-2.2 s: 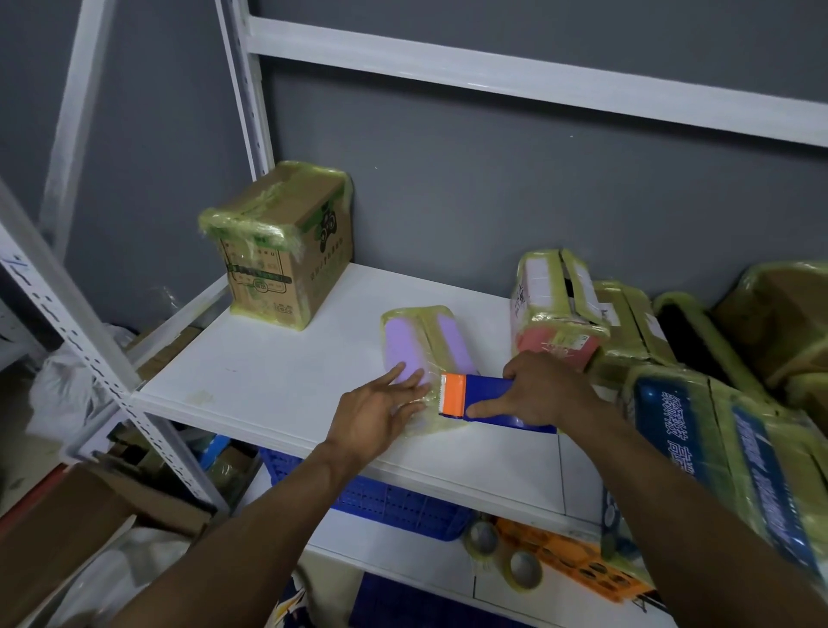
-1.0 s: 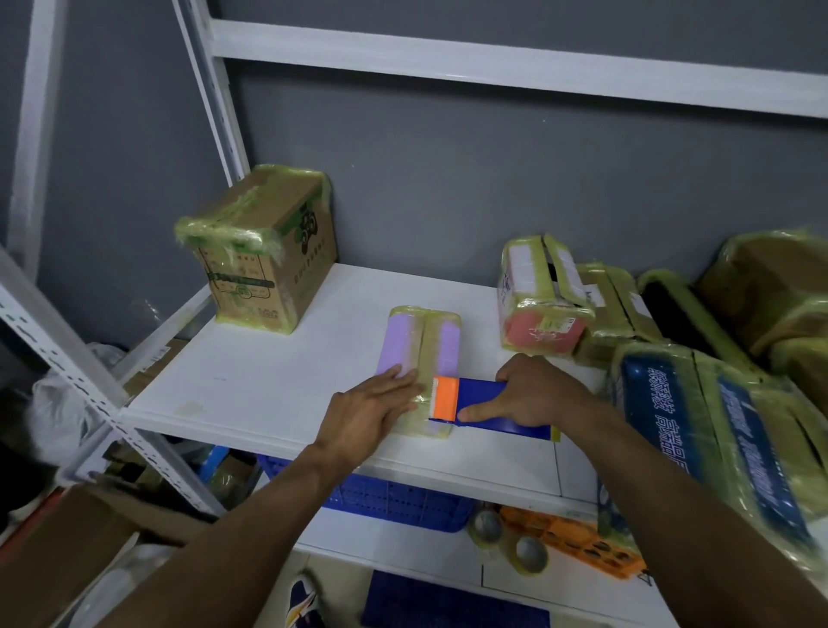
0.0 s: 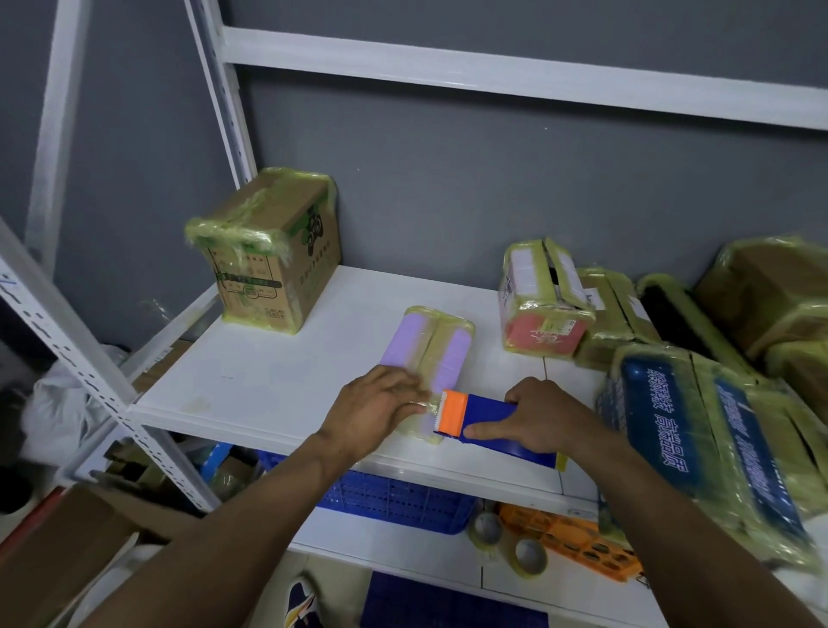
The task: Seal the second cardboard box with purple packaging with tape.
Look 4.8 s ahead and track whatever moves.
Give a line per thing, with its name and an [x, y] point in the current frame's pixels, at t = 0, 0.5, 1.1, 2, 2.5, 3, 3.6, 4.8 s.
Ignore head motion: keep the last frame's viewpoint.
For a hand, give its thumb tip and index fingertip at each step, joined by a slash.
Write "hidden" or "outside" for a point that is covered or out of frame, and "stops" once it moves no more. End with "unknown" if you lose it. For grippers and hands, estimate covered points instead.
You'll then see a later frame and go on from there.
blue and orange tape dispenser: [490, 425] [501, 433] [500, 436] [501, 435] [481, 428] [471, 420] [465, 414] [500, 411]
left hand: [421, 406]/[427, 397] [401, 398]/[408, 391] [419, 407]/[427, 396] [431, 401]/[420, 382] [439, 405]/[400, 344] [437, 402]/[404, 349] [431, 402]/[401, 350] [431, 411]/[391, 352]
right hand: [462, 432]/[510, 426] [471, 434]/[519, 437] [475, 437]/[524, 443] [474, 437]/[519, 431] [456, 426]/[502, 423] [446, 417]/[493, 417] [447, 414]/[488, 414] [494, 386]/[504, 424]

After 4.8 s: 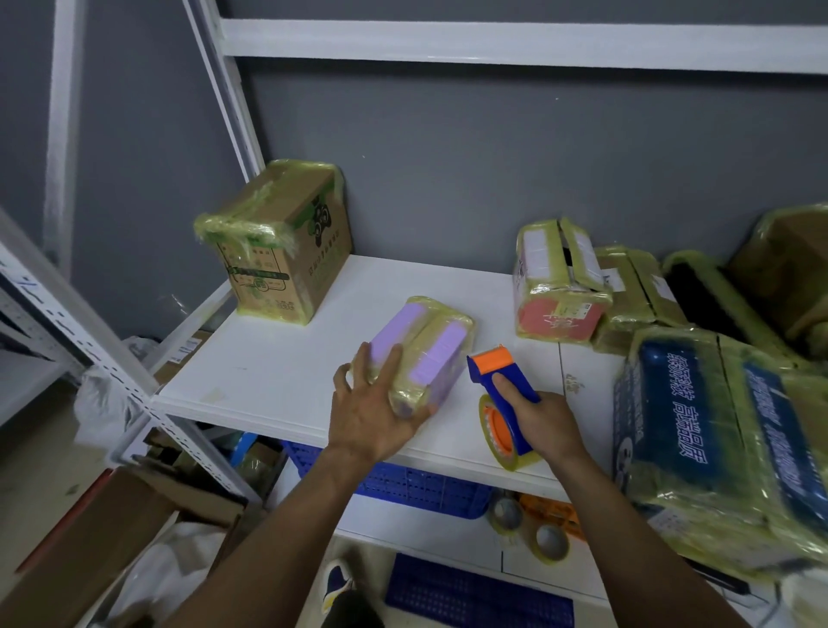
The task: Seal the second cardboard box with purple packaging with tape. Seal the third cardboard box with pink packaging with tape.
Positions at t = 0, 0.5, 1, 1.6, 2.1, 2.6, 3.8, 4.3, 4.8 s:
small purple taped box: [419, 354] [390, 323] [364, 268] [354, 240] [356, 249] stops
blue and orange tape dispenser: [506, 403] [492, 374] [458, 300] [450, 257] [535, 240] [603, 262] [457, 241] [437, 267] [440, 273]
pink and white taped box: [560, 281] [560, 281] [560, 281] [560, 281] [560, 281] [548, 276] [457, 329] [447, 338] [442, 335]
left hand: [433, 404]/[394, 344] [403, 363]/[404, 338] [400, 309]/[375, 267] [391, 277]/[360, 237] [498, 282]/[488, 254] [522, 281]/[526, 282] [407, 300]/[400, 275] [387, 303]/[389, 290] [382, 252]/[397, 272]
right hand: [499, 377]/[510, 416] [485, 350]/[492, 383] [446, 279]/[462, 309] [439, 234]/[451, 262] [530, 206]/[540, 248] [597, 235]/[614, 278] [443, 208]/[470, 242] [410, 237]/[450, 267] [410, 250]/[450, 277]

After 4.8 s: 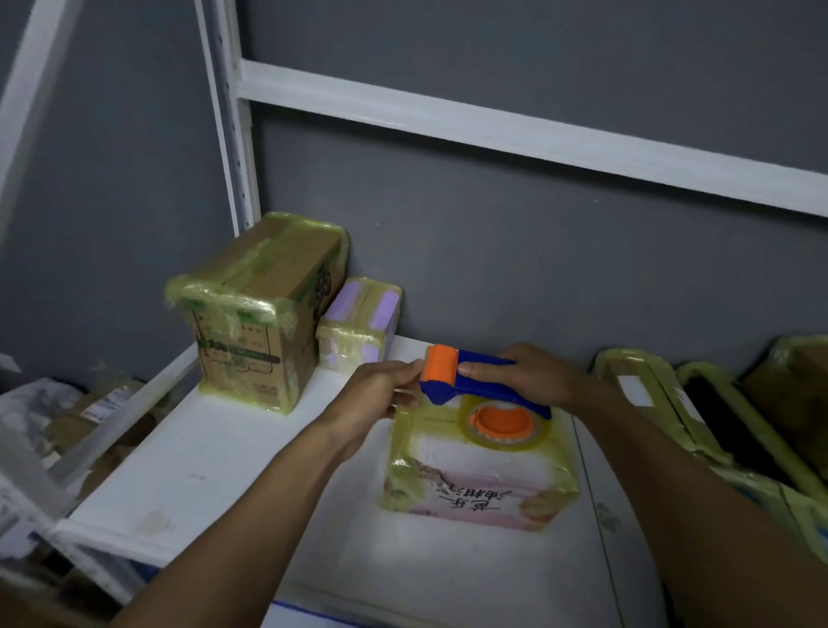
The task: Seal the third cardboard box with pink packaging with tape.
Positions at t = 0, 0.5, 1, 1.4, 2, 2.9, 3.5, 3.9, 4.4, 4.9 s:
blue and orange tape dispenser: [488, 392] [486, 389] [472, 390] [488, 390] [501, 409] [494, 420] [459, 413] [433, 392] [440, 389] [467, 403]
pink and white taped box: [479, 466] [479, 466] [479, 466] [479, 466] [479, 466] [479, 466] [450, 461] [430, 453] stops
left hand: [417, 357]/[429, 380] [401, 366]/[417, 375] [372, 359]/[377, 381] [352, 371]/[356, 391] [348, 407]/[340, 426] [393, 420]/[385, 432] [383, 407]/[366, 440] [367, 370]/[362, 403] [363, 380]/[369, 364] [360, 370]/[368, 367]
right hand: [459, 364]/[492, 391] [465, 367]/[490, 394] [445, 358]/[484, 388] [451, 367]/[493, 384] [457, 396]/[510, 394] [447, 407]/[475, 378] [431, 363]/[462, 394] [415, 384]/[426, 346] [434, 384]/[437, 351] [460, 396]/[457, 362]

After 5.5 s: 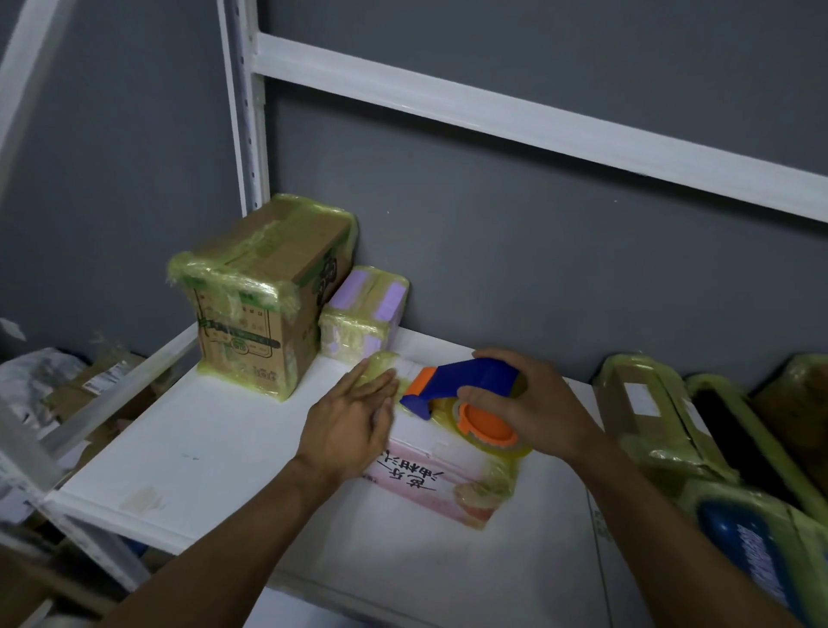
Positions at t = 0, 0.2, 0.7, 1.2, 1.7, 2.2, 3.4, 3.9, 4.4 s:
blue and orange tape dispenser: [470, 398] [479, 407] [457, 406] [457, 405] [481, 416] [456, 412] [483, 430] [514, 451] [519, 469]
pink and white taped box: [435, 447] [435, 450] [413, 445] [410, 441] [411, 440] [389, 436] [388, 432] [389, 428] [395, 431]
left hand: [385, 401]/[395, 387] [384, 401]/[396, 389] [373, 389]/[382, 372] [379, 404]/[394, 383] [381, 403]/[399, 385] [375, 414]/[400, 385] [393, 417]/[414, 396] [392, 413]/[415, 394] [427, 441]/[445, 410]
right hand: [461, 394]/[472, 357] [474, 400]/[485, 369] [447, 392]/[458, 365] [458, 396]/[469, 362] [485, 400]/[491, 371] [454, 400]/[465, 369] [481, 411]/[491, 383] [518, 440]/[528, 405] [513, 466]/[523, 428]

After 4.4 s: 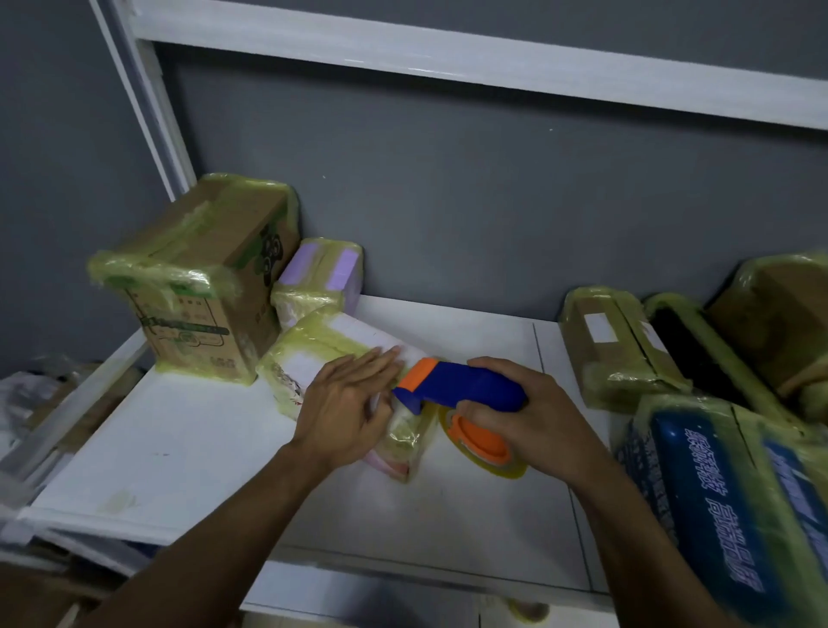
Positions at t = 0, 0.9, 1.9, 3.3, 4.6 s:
blue and orange tape dispenser: [466, 407] [521, 456] [524, 512] [516, 532] [493, 490]
pink and white taped box: [352, 392] [376, 393] stops
left hand: [383, 397]/[400, 364] [419, 365]/[412, 351] [447, 399]/[404, 343] [461, 439]/[431, 384] [441, 436]/[430, 385]
right hand: [460, 405]/[467, 367] [519, 459]/[516, 433] [507, 507]/[505, 469] [494, 524]/[495, 493] [456, 488]/[476, 466]

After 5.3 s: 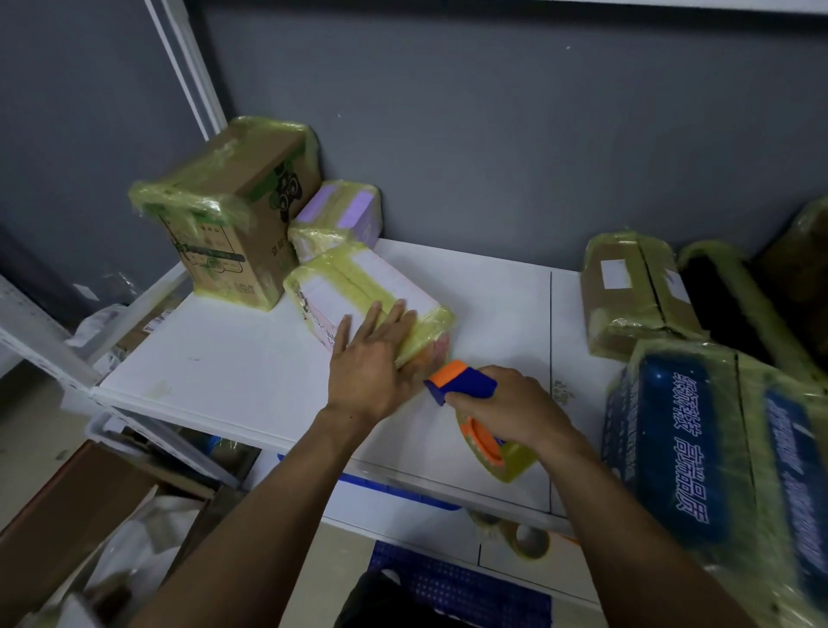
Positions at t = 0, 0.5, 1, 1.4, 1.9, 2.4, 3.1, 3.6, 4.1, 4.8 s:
blue and orange tape dispenser: [476, 410] [503, 398] [494, 406] [457, 427] [447, 432] [436, 427] [433, 417] [414, 392] [402, 376] [408, 364]
pink and white taped box: [369, 315] [370, 325] [390, 329] [391, 332] [387, 330] [387, 330] [387, 330] [387, 330] [387, 330] [387, 321]
left hand: [426, 352]/[410, 310] [395, 378]/[402, 320] [405, 387]/[404, 328] [379, 367]/[395, 382] [394, 389]/[400, 391] [373, 383]/[379, 400] [295, 382]/[303, 382] [292, 381]/[298, 381] [316, 381]/[324, 374] [337, 358]/[348, 362]
right hand: [449, 395]/[469, 402] [482, 389]/[498, 404] [472, 412]/[499, 438] [435, 451]/[467, 451] [430, 470]/[469, 463] [422, 454]/[457, 445] [424, 459]/[472, 433] [397, 410]/[452, 388] [384, 397]/[434, 344] [391, 385]/[442, 337]

